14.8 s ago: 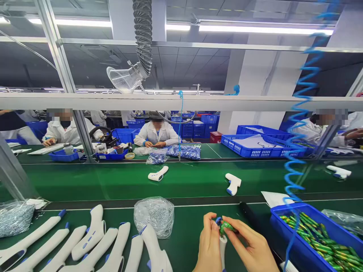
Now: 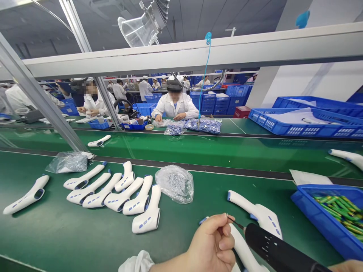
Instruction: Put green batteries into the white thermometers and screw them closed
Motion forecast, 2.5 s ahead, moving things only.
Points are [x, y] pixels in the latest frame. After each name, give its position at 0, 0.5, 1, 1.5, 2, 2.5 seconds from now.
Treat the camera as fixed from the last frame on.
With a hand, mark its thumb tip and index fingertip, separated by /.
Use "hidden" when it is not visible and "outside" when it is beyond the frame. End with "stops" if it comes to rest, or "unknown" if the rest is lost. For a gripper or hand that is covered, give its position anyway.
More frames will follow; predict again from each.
white thermometer: [256, 212] [256, 212] [259, 211] [255, 209] [249, 206] [255, 208]
left hand: [225, 215]/[228, 218] [230, 213]/[227, 216] [278, 247]/[274, 221] [282, 252]/[277, 219] [280, 251]/[276, 221] [280, 248]/[277, 220]

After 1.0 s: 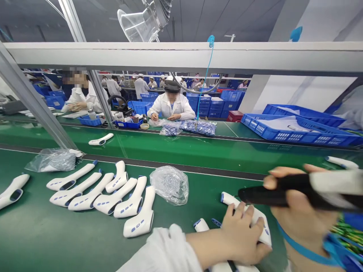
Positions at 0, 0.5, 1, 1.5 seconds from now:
white thermometer: [251, 213] [246, 211] [240, 208] [246, 211]

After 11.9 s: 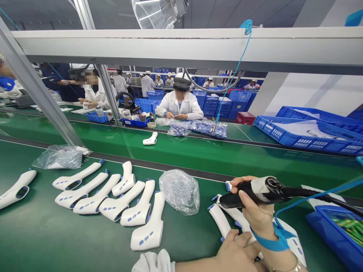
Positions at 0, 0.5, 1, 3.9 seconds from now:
white thermometer: [223, 224] [224, 227] [222, 227] [246, 266]
black electric screwdriver: [254, 193] [235, 175] [243, 184] hidden
left hand: outside/[260, 262] outside/[264, 259] outside/[266, 254] [229, 223]/[221, 228]
right hand: [239, 188]/[245, 182] [222, 176]/[225, 173] [231, 181]/[235, 173] unknown

